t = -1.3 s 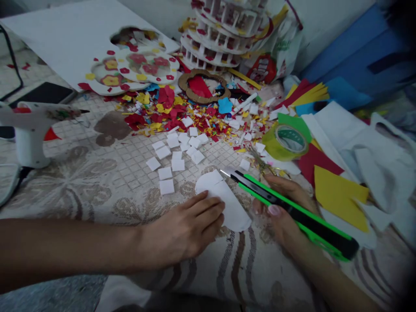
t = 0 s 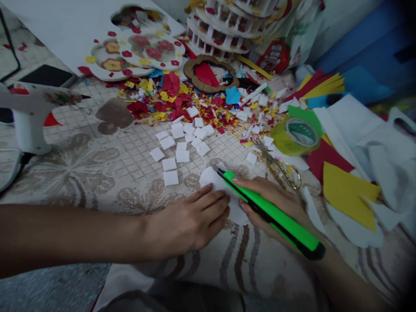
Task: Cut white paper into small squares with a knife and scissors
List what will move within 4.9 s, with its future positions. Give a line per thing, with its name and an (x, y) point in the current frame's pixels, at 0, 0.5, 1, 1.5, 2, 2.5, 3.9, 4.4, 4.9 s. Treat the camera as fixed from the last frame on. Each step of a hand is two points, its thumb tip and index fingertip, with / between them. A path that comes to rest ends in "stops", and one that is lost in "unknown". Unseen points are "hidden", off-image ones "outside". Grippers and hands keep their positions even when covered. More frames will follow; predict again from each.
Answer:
green utility knife: (268, 211) (278, 222) (292, 242) (295, 251) (327, 296) (378, 292) (272, 233) (289, 211) (267, 205)
scalloped white paper piece: (223, 195) (223, 195) (223, 195) (223, 195) (223, 195) (223, 195) (223, 202) (223, 203) (227, 207)
left hand: (220, 225)/(232, 212) (219, 224)/(231, 211) (220, 221)/(230, 210) (218, 219)/(230, 210) (217, 220)/(230, 211) (216, 218)/(230, 212) (222, 229)/(226, 223) (229, 243)/(229, 226) (224, 231)/(230, 214)
right hand: (247, 200)/(233, 183) (252, 210)/(237, 191) (265, 224)/(247, 205) (265, 235)/(249, 211) (288, 262)/(264, 239) (325, 268)/(317, 241) (257, 221)/(246, 211) (255, 203)/(256, 188) (252, 195)/(248, 184)

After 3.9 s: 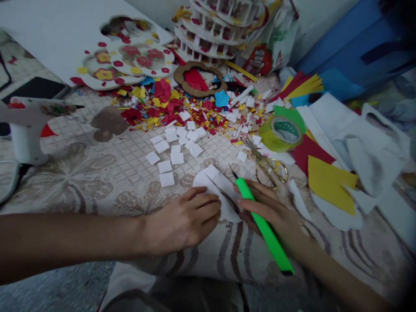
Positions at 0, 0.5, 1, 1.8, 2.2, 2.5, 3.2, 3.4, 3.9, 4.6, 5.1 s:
green utility knife: (262, 223) (273, 202) (256, 198) (291, 186) (287, 171) (259, 166) (264, 184) (276, 187) (277, 181) (281, 181) (285, 182)
scalloped white paper piece: (216, 198) (217, 200) (221, 203) (215, 204) (217, 206) (216, 210) stops
white paper strip: (224, 185) (228, 190) (225, 177) (211, 153) stops
small white paper square: (242, 156) (242, 156) (242, 156) (242, 156) (242, 156) (242, 156) (240, 173) (237, 173) (221, 187) (221, 203) (202, 179)
left hand: (216, 223)/(221, 217) (223, 235)/(223, 220) (219, 225)/(224, 210) (208, 184)/(206, 175) (211, 217)/(221, 197) (212, 224)/(223, 198) (244, 179)/(237, 170) (238, 176)/(236, 171) (222, 185)/(227, 187) (220, 206)/(229, 204) (201, 179)/(210, 177)
right hand: (249, 213)/(238, 205) (245, 197)/(244, 183) (243, 190)/(238, 180) (263, 177)/(270, 166) (263, 168)/(270, 155) (247, 166)/(246, 154) (246, 180)/(246, 173) (247, 184)/(259, 173) (255, 175)/(261, 167) (257, 175)/(264, 166) (260, 174)/(269, 165)

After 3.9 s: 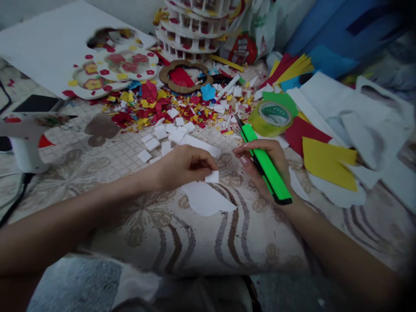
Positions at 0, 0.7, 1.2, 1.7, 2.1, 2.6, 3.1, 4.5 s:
green utility knife: (265, 162) (267, 161) (272, 162) (266, 170) (263, 172) (262, 171) (270, 166) (252, 182)
scalloped white paper piece: (206, 198) (206, 198) (206, 198) (206, 198) (206, 198) (206, 198) (212, 214) (208, 187)
small white paper square: (212, 176) (214, 191) (192, 169) (189, 175) (190, 176) (186, 173) hidden (215, 185)
left hand: (212, 173)/(217, 175) (214, 195)/(222, 191) (191, 169)/(200, 167) (186, 176)/(196, 176) (187, 179)/(199, 177) (191, 181)/(201, 171) (202, 208)/(227, 212) (216, 196)/(202, 188)
right hand: (243, 160)/(247, 150) (244, 159)/(249, 148) (249, 158)/(255, 147) (242, 166)/(249, 157) (239, 167)/(245, 160) (240, 165)/(246, 159) (246, 162)/(254, 152) (230, 177)/(228, 169)

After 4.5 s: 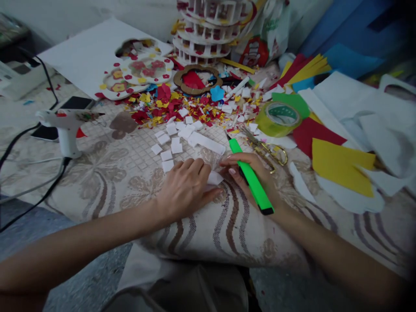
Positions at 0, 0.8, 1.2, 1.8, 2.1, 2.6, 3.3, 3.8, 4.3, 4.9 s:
green utility knife: (250, 174) (256, 174) (256, 173) (254, 180) (257, 183) (260, 184) (255, 192) (259, 186) stops
scalloped white paper piece: (209, 179) (209, 184) (208, 184) (207, 185) (207, 185) (208, 187) (205, 189) (206, 187) (207, 184) (202, 184)
left hand: (216, 188)/(204, 180) (214, 188)/(217, 175) (215, 188)/(215, 175) (215, 183)/(211, 179) (215, 181)/(211, 179) (214, 182)/(211, 181) (217, 185)/(211, 174) (216, 189)/(212, 175) (213, 185)/(211, 178) (213, 183)/(214, 171)
right hand: (230, 170)/(228, 161) (234, 170)/(232, 160) (234, 170)/(232, 161) (232, 180)/(230, 167) (233, 180)/(230, 169) (235, 183)/(232, 168) (232, 190)/(225, 179) (234, 186)/(231, 171) stops

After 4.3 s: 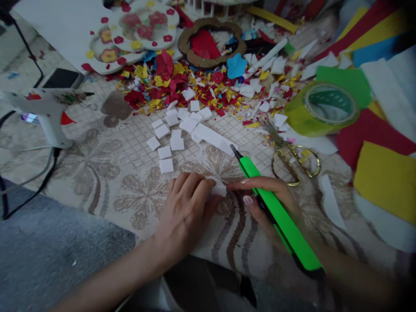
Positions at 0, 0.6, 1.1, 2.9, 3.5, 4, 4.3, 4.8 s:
green utility knife: (278, 212) (278, 214) (277, 216) hidden (266, 228) (267, 224) (286, 216) (287, 226)
scalloped white paper piece: (211, 190) (204, 190) (209, 191) (197, 185) stops
left hand: (217, 195)/(215, 188) (217, 194)/(220, 181) (217, 194)/(213, 184) (205, 202)/(209, 204) (207, 216)/(221, 201) stops

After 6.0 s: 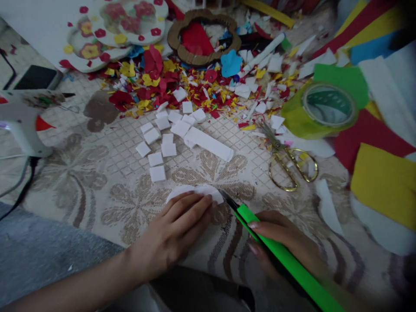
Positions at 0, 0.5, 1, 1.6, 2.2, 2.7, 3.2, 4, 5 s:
green utility knife: (286, 258) (281, 259) (285, 260) (279, 261) (276, 269) (275, 275) (286, 277) (273, 276) outside
left hand: (199, 227)/(217, 210) (200, 228)/(216, 211) (202, 230)/(216, 211) (201, 230)/(216, 214) (204, 231)/(217, 212) (202, 230)/(217, 212) (201, 228)/(217, 211) (201, 229)/(217, 211) (210, 213)/(215, 222)
right hand: (253, 241)/(249, 227) (249, 246)/(243, 229) (253, 245)/(248, 229) (247, 243)/(242, 229) (244, 245)/(233, 234) (247, 252)/(237, 238) (255, 255)/(253, 240) (248, 251)/(239, 237) (260, 262)/(259, 254)

